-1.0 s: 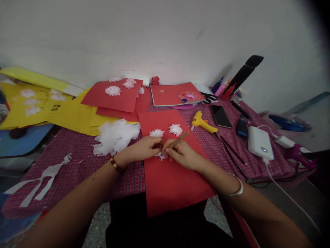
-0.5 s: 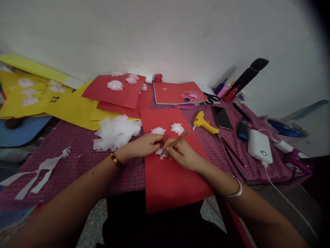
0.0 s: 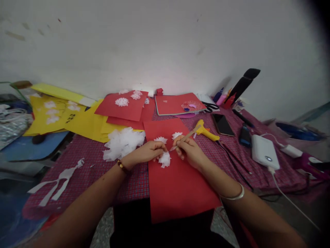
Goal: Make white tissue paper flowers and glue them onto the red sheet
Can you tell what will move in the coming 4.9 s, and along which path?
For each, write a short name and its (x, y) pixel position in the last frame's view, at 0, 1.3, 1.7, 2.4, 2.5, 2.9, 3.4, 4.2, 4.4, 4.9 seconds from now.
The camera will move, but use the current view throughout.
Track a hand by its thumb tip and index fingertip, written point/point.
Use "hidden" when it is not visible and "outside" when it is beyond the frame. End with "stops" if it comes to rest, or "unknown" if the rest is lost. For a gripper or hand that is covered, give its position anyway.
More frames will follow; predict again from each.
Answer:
wooden pen-like stick: (185, 138) (178, 137) (179, 136) (182, 135) (186, 135) stops
small white tissue piece: hidden hidden hidden (132, 124) (142, 133) (157, 139) (158, 140) (161, 139) (162, 140) (164, 142)
left hand: (164, 153)/(168, 155) (128, 127)/(127, 128) (128, 128)/(129, 130) (133, 121)/(131, 123) (145, 128)/(143, 128) (160, 140)/(158, 133) (158, 141)/(159, 129) (161, 136)/(158, 136) (163, 138)/(163, 139) (163, 138)/(160, 142)
right hand: (176, 144)/(175, 147) (168, 142)/(167, 145) (168, 142)/(167, 145) (170, 139)/(168, 142) (172, 138)/(168, 140) (172, 139)/(167, 141) (174, 137)/(168, 140) (174, 137)/(169, 138) (172, 138)/(166, 137) (171, 141)/(168, 139)

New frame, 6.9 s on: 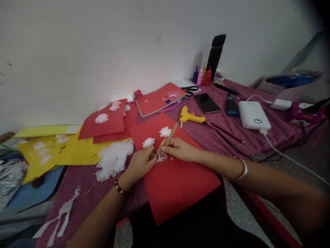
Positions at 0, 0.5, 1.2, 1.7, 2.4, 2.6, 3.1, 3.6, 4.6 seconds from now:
wooden pen-like stick: (170, 136) (167, 141) (167, 146) (169, 137) (170, 136) (168, 135) (169, 136) stops
left hand: (158, 156)/(157, 157) (159, 155)/(155, 157) (157, 155)/(156, 157) (156, 153)/(155, 157) (114, 140)/(115, 146) (107, 140)/(108, 149) (125, 146)/(127, 145) (132, 143)/(131, 142) (144, 145)/(144, 149)
right hand: (161, 148)/(161, 153) (160, 153)/(162, 157) (160, 155)/(162, 159) (161, 148)/(161, 151) (163, 143)/(164, 147) (163, 144)/(164, 147) (163, 144)/(164, 148) (162, 144)/(163, 149) (157, 141)/(151, 143)

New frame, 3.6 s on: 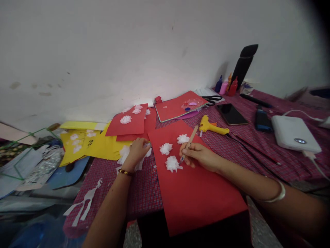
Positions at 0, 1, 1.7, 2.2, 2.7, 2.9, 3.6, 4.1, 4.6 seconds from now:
wooden pen-like stick: (190, 143) (193, 144) (180, 141) (181, 143) (180, 145) (180, 145) (182, 142) (183, 137) (179, 138)
small white tissue piece: hidden (164, 148) (148, 146) (146, 147) (156, 147) (156, 147) (159, 148) (165, 150) (172, 151)
small white tissue piece: hidden hidden (147, 152) (159, 161) stops
left hand: (149, 145)/(148, 145) (164, 149)/(162, 153) (148, 146)/(148, 145) (147, 145)/(143, 148) (157, 148)/(155, 140) (157, 148)/(156, 140) (160, 147)/(158, 148) (162, 150)/(159, 152) (175, 166)/(171, 152)
right hand: (182, 151)/(182, 156) (178, 147)/(172, 148) (167, 144)/(163, 148) (167, 146)/(162, 148) (167, 148)/(161, 148) (167, 148)/(161, 148) (167, 144)/(163, 145) (167, 146)/(163, 144) (175, 136)/(174, 144)

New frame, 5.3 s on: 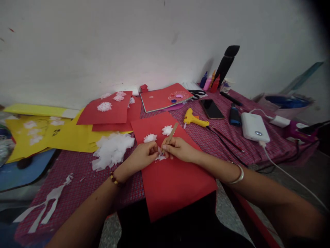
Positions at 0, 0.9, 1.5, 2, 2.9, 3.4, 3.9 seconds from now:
wooden pen-like stick: (170, 136) (168, 136) (169, 132) (170, 131) (170, 137) (173, 130) (174, 128)
small white tissue piece: (143, 151) (143, 151) (143, 151) (147, 151) (152, 142) (157, 139) (164, 140)
right hand: (162, 146)/(164, 152) (160, 147)/(162, 152) (162, 137)/(163, 143) (162, 137)/(161, 143) (159, 142)/(154, 142) (163, 134)/(160, 135) (163, 134)/(159, 136)

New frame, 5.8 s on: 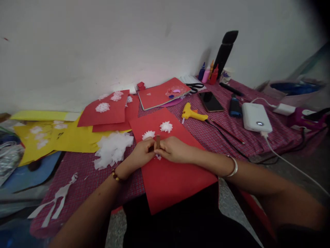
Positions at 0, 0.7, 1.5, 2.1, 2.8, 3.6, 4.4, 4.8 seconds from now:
wooden pen-like stick: (158, 143) (165, 131) (162, 128) (164, 133) (165, 128) (167, 125) (163, 127) (160, 137)
small white tissue piece: hidden hidden (122, 135) (144, 138) (143, 138) (148, 137) (158, 145) (156, 153)
left hand: (158, 151)/(158, 153) (105, 128)/(105, 133) (121, 132)/(120, 139) (143, 139)/(144, 141) (142, 137)/(144, 137) (148, 139)/(150, 142) (159, 153)/(159, 149) (158, 151)/(155, 150)
right hand: (155, 152)/(158, 156) (158, 135)/(158, 142) (155, 133)/(155, 139) (152, 138)/(148, 137) (155, 132)/(150, 132) (152, 136)/(151, 135) (156, 137)/(158, 142) (154, 150)/(157, 154)

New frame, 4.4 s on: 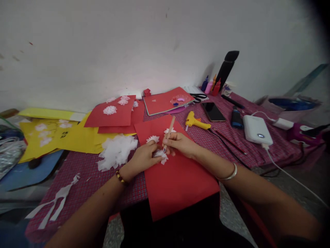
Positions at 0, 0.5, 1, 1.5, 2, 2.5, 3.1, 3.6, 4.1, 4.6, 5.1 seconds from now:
wooden pen-like stick: (169, 132) (166, 141) (158, 148) (168, 133) (168, 132) (168, 132) (173, 131) (174, 130) (171, 146) (172, 146) (174, 151)
small white tissue piece: (163, 149) (160, 157) hidden hidden hidden hidden hidden hidden hidden hidden hidden
small white tissue piece: hidden hidden hidden hidden hidden hidden (137, 136) (149, 141) (151, 141) stops
left hand: (163, 158)/(162, 153) (161, 155)/(159, 154) (160, 155)/(160, 155) (132, 134)/(133, 136) (120, 140)/(127, 137) (126, 142)/(130, 141) (137, 140)/(136, 134) (146, 145)/(142, 147) (144, 143)/(147, 146) (149, 145)/(151, 142) (150, 143)/(150, 145)
right hand: (162, 141)/(164, 146) (159, 154)/(161, 158) (157, 159)/(159, 163) (160, 143)/(161, 145) (160, 141)/(162, 145) (160, 142)/(161, 145) (161, 138)/(158, 140) (161, 136)/(159, 139) (160, 142)/(158, 143) (160, 142)/(161, 147) (161, 148)/(158, 148)

